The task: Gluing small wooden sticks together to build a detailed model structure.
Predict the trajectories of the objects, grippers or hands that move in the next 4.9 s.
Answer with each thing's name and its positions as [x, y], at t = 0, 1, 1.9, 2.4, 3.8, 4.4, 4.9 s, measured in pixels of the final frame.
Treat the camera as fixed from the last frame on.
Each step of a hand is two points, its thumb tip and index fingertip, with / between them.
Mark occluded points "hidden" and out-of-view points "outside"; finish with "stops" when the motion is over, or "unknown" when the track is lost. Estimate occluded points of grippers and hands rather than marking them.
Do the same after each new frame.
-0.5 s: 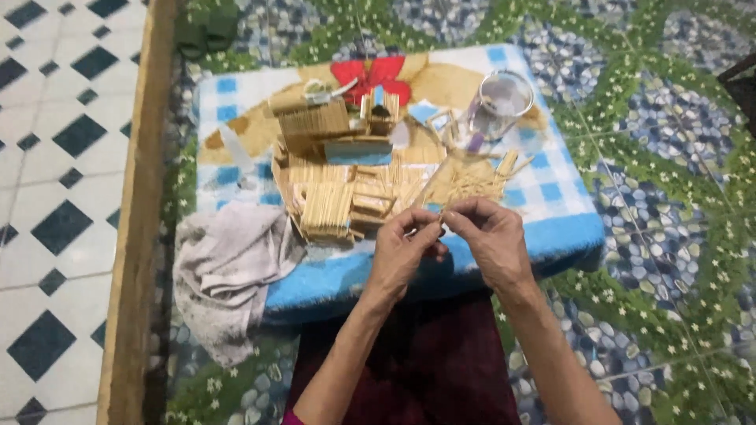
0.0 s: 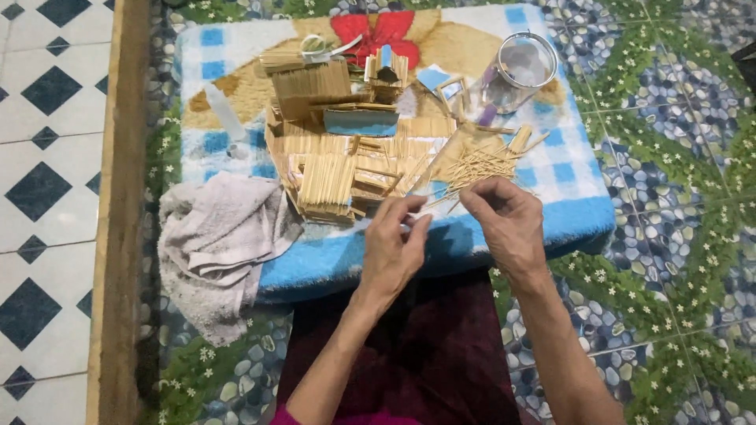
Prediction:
thin wooden stick: [444, 198] [413, 168] [412, 172] [431, 167] [428, 173] stops
left hand: [433, 216]/[430, 200] [409, 231]/[414, 225] [412, 235]/[417, 228] [415, 236]/[420, 229] stops
right hand: [460, 195]/[467, 195] [430, 151]/[425, 161] [430, 157]/[420, 169] [454, 167]/[438, 174] [446, 167]/[432, 174] [448, 171]/[429, 174] [444, 189]/[432, 193]

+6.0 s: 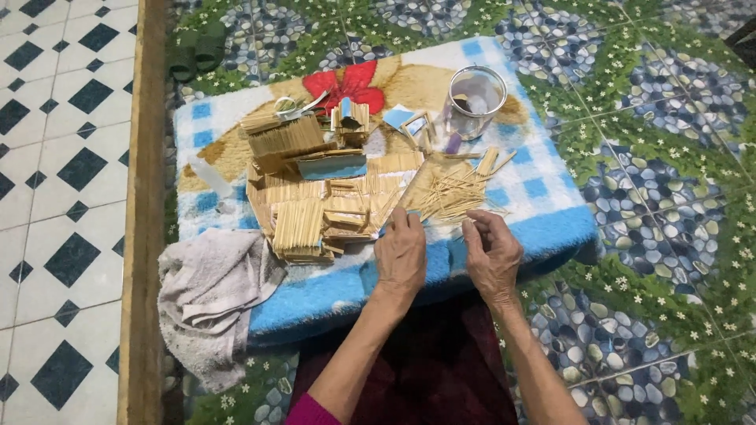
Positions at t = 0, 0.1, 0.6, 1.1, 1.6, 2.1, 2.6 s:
thin wooden stick: hidden hidden [413, 224] [412, 228] [383, 245] [370, 250] [367, 250]
left hand: [412, 231]/[411, 227] [412, 231]/[411, 227] [426, 231]/[422, 235] [414, 235]/[415, 239] [383, 258]/[383, 263] [369, 258]/[368, 267] [368, 254]/[366, 265]
right hand: [466, 219]/[468, 214] [467, 219]/[468, 214] [455, 224]/[455, 223] [418, 218]/[423, 224] [421, 216]/[425, 212] [421, 214]/[422, 211] [393, 185]/[391, 192]

